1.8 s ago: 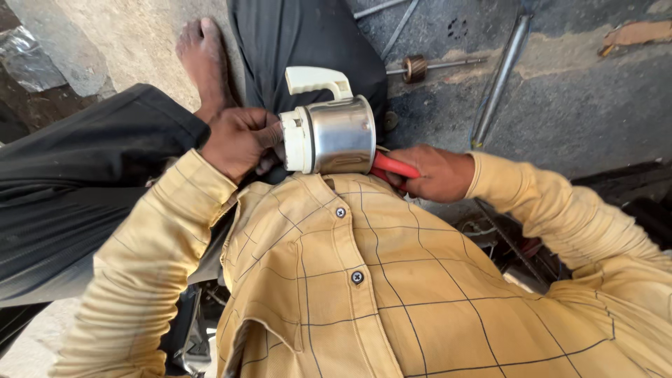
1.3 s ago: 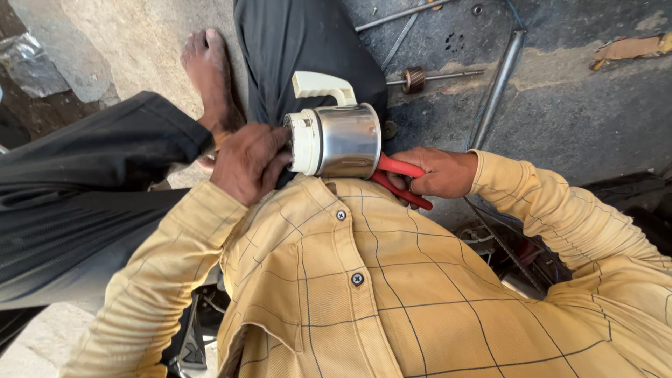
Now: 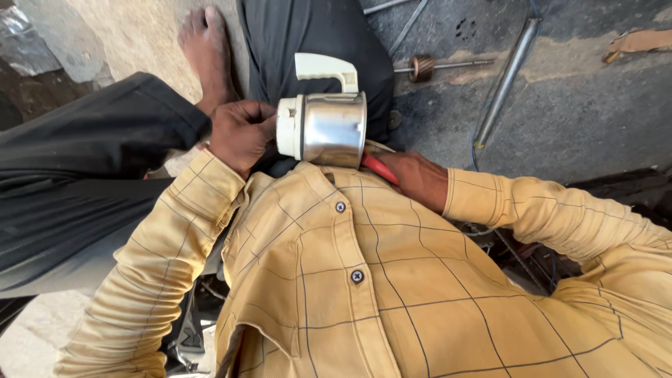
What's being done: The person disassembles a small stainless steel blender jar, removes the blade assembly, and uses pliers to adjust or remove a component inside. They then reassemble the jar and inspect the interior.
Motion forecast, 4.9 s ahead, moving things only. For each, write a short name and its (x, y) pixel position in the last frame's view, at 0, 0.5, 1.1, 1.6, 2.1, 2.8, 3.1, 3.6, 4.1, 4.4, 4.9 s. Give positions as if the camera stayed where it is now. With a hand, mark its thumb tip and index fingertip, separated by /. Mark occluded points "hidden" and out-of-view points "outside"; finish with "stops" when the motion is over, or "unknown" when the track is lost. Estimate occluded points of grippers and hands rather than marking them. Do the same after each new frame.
stainless steel blender jar with cream handle: (326, 128) (273, 76) (300, 92) (355, 157) (346, 144) (287, 94) (284, 93) (287, 89) (300, 90) (308, 93) (335, 114)
red-handled pliers: (373, 164) (387, 138) (405, 149) hidden hidden (415, 136) (422, 131) (385, 160) (360, 125) (359, 125) (384, 147)
left hand: (286, 117)/(286, 120) (222, 57)/(222, 28) (201, 61)/(264, 17) (352, 229)/(279, 102) (330, 188)/(276, 124) (181, 76)/(243, 46) (174, 76)/(211, 30) (214, 70)/(240, 34) (236, 65)/(249, 30) (252, 72)/(276, 47) (269, 101)/(280, 85)
right hand: (373, 194)/(369, 170) (426, 172)/(393, 136) (411, 136)/(418, 116) (304, 143)/(293, 93) (319, 160)/(310, 104) (409, 148)/(414, 124) (424, 158)/(429, 136) (437, 199)/(401, 185) (417, 168)/(372, 154) (410, 167)/(369, 153) (412, 169)/(402, 161)

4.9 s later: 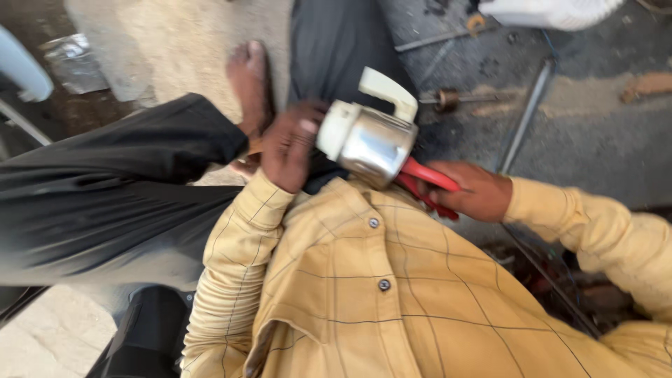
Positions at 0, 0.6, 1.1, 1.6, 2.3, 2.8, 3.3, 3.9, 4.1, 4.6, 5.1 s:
stainless steel blender jar with cream handle: (370, 142) (388, 134) (367, 143) (371, 148) (364, 144) (331, 113) (388, 147) (367, 104) (359, 127) (368, 127) (393, 143)
red-handled pliers: (410, 175) (439, 148) (413, 158) (416, 158) (406, 178) (431, 166) hidden hidden hidden hidden hidden
steel blender blade: hidden hidden hidden hidden hidden (306, 106) (357, 133) hidden hidden hidden hidden
small brass blade nut: hidden hidden hidden hidden hidden (308, 103) (362, 134) hidden hidden hidden hidden
left hand: (313, 127)/(323, 114) (348, 120)/(353, 111) (333, 131)/(334, 131) (334, 134)/(332, 136) (316, 127)/(318, 126) (286, 92)/(285, 63) (299, 105)/(346, 100) (290, 95)/(333, 68) (297, 111)/(342, 79) (299, 103)/(349, 78) (366, 126)/(371, 109)
right hand: (435, 197)/(426, 190) (450, 169)/(436, 171) (430, 185)/(415, 182) (419, 176)/(409, 170) (411, 196)/(397, 172) (418, 178)/(436, 136) (393, 117)/(362, 64) (354, 222)/(377, 130) (353, 183)/(373, 120) (358, 201)/(364, 127) (396, 155)/(410, 122)

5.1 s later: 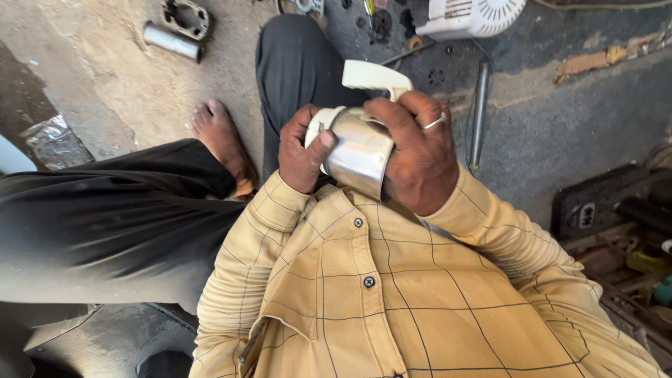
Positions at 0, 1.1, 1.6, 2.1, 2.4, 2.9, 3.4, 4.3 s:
stainless steel blender jar with cream handle: (355, 149) (297, 111) (311, 122) (307, 115) (313, 118) (316, 106) (358, 129) (374, 162)
red-handled pliers: hidden (414, 172) (415, 162) (370, 100) (367, 97) (377, 107) (411, 136) (422, 175)
left hand: (327, 138)/(333, 123) (231, 115)/(216, 89) (248, 118)/(260, 92) (242, 105)/(280, 86) (249, 105)/(284, 89) (273, 109)/(292, 88) (318, 138)/(320, 119) (341, 174)/(347, 157)
right hand: (358, 158)/(364, 128) (418, 186)/(426, 175) (421, 187)/(419, 177) (404, 101)/(395, 82) (427, 98)/(409, 72) (413, 122)/(415, 104) (436, 155)/(440, 135) (439, 201)/(439, 178)

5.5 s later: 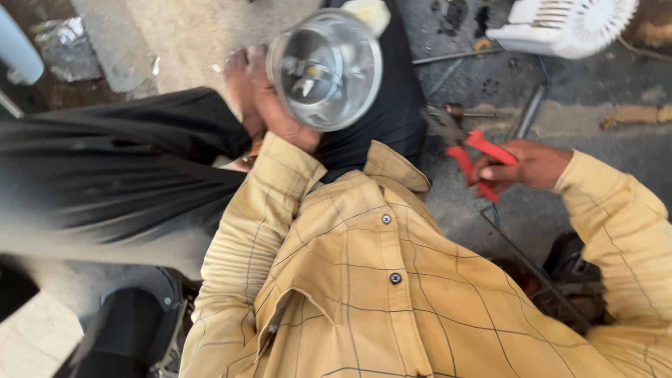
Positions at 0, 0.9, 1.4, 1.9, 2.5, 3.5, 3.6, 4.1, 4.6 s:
stainless steel blender jar with cream handle: (324, 70) (369, 95) (363, 98) (351, 94) (341, 94) (334, 98) (334, 96) (350, 93) (348, 88)
red-handled pliers: (466, 147) (453, 173) (447, 184) stops
steel blender blade: (310, 76) hidden hidden hidden hidden (340, 87) (336, 87) (339, 81) (341, 77)
left hand: (256, 49)/(285, 38) (325, 56)/(348, 58) (326, 53)/(353, 55) (324, 55)/(325, 28) (305, 59)/(318, 27) (280, 60)/(298, 36) (285, 60)/(291, 36) (295, 58)/(322, 53) (291, 52)/(327, 49)
right hand: (483, 179)/(473, 185) (372, 111)/(360, 94) (372, 120)/(364, 100) (361, 126)/(356, 114) (355, 113)/(353, 98) (475, 75)/(482, 77) (475, 82)/(485, 84) (443, 63)/(442, 57) (425, 66)/(429, 57)

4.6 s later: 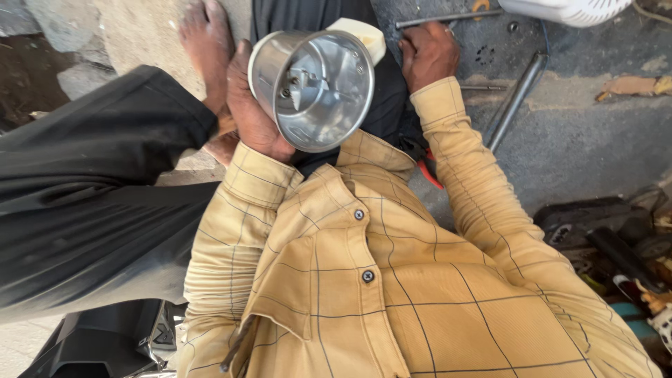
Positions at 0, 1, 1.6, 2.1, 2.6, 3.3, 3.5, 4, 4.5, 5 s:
stainless steel blender jar with cream handle: (313, 89) (343, 106) (309, 88) (315, 91) (307, 93) (318, 83) (320, 86) (314, 80) (318, 90) (319, 93)
steel blender blade: (302, 85) hidden (469, 58) (458, 65) (458, 65) (458, 65) (458, 65) (458, 65) hidden hidden
left hand: (240, 49)/(285, 43) (278, 58)/(307, 68) (232, 48)/(273, 41) (236, 51)/(270, 49) (231, 53)/(265, 48) (245, 48)/(281, 39) (250, 50)/(282, 46) (247, 45)/(277, 44) (245, 49)/(277, 48) (264, 46)/(298, 45)
right hand: (403, 41)/(407, 32) (318, 132)/(298, 104) (459, 65)/(479, 37) (392, 46)/(399, 27) (392, 29)/(399, 22) (321, 109)/(309, 101) (316, 94)/(286, 75) (310, 98)/(285, 79) (354, 96)/(351, 81) (471, 46)/(474, 36)

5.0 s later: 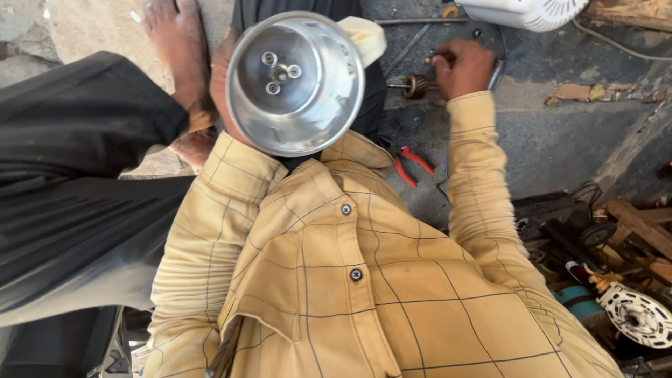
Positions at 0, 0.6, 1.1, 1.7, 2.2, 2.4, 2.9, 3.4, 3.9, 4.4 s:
stainless steel blender jar with cream handle: (295, 84) (296, 83) (313, 88) (313, 87) (313, 81) (311, 83) (316, 76) stops
steel blender blade: hidden (456, 58) (396, 67) (312, 80) (293, 75) (289, 73) hidden hidden hidden hidden
left hand: (237, 32)/(274, 33) (230, 40)/(286, 36) (252, 38)/(283, 40) (246, 34)/(277, 38) (241, 29)/(288, 36) (239, 29)/(284, 34) (251, 30)/(282, 36) (248, 31)/(277, 33) (249, 31)/(282, 34) (243, 28)/(276, 35)
right hand: (435, 49)/(438, 40) (455, 50)/(458, 41) (330, 92)/(320, 82) (352, 81)/(342, 66) (417, 55)/(422, 46) (417, 39)/(420, 31) (323, 92)/(311, 77) (323, 94)/(307, 74) (329, 95)/(323, 69) (326, 94)/(316, 55)

